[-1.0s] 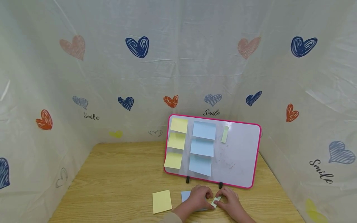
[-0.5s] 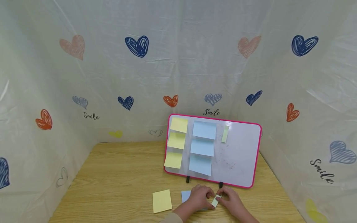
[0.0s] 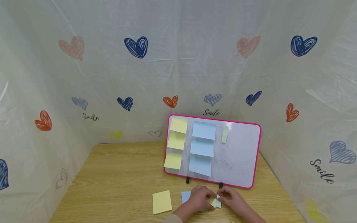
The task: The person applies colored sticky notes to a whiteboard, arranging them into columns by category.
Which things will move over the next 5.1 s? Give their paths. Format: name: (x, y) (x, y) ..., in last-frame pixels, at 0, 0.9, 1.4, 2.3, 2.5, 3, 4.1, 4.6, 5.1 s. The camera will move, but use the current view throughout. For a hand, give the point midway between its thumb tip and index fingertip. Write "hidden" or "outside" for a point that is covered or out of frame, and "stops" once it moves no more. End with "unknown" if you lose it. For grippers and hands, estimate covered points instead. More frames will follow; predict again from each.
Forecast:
narrow pale green sticky note: (218, 201) (221, 194) (222, 190) (223, 188) (222, 186) (224, 180) (227, 164) (227, 157) (225, 154)
left hand: (215, 206) (216, 206) (216, 206) (216, 206) (216, 206) (215, 206) (214, 184) (217, 168) (215, 154)
right hand: (217, 198) (219, 194) (221, 190) (223, 185) (223, 184) (226, 179) (228, 168) (228, 162) (225, 159)

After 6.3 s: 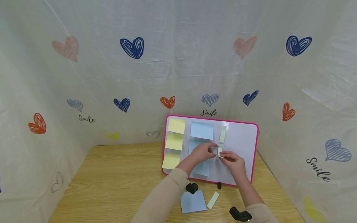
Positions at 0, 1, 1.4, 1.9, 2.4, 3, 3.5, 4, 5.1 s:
left hand: (216, 153) (217, 152) (219, 152) (222, 154) (222, 161) (219, 173) (214, 181) (209, 192) (205, 206)
right hand: (220, 158) (220, 163) (223, 169) (224, 173) (224, 177) (222, 185) (218, 193) (213, 202) (210, 205)

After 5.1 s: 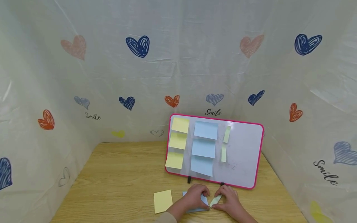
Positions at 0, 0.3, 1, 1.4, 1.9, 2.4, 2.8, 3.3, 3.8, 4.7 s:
narrow pale green sticky note: (216, 200) (216, 200) (217, 199) (217, 200) (220, 194) (220, 191) (221, 190) (222, 189) (223, 187) (224, 178)
left hand: (208, 206) (209, 207) (213, 206) (214, 205) (215, 205) (215, 205) (215, 205) (215, 205) (214, 205) (212, 195)
right hand: (213, 205) (214, 203) (216, 201) (216, 201) (218, 196) (219, 193) (221, 190) (222, 188) (223, 187) (225, 181)

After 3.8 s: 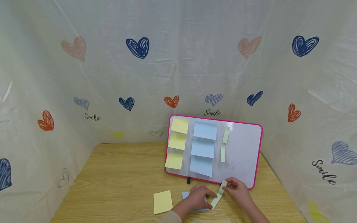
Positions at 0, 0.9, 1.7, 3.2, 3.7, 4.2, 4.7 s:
narrow pale green sticky note: (223, 187) (224, 178) (222, 172) stops
left hand: (214, 206) (212, 195) (209, 173) (216, 171) stops
right hand: (223, 187) (225, 182) (223, 178) (221, 175) (221, 176) (221, 180) (224, 185)

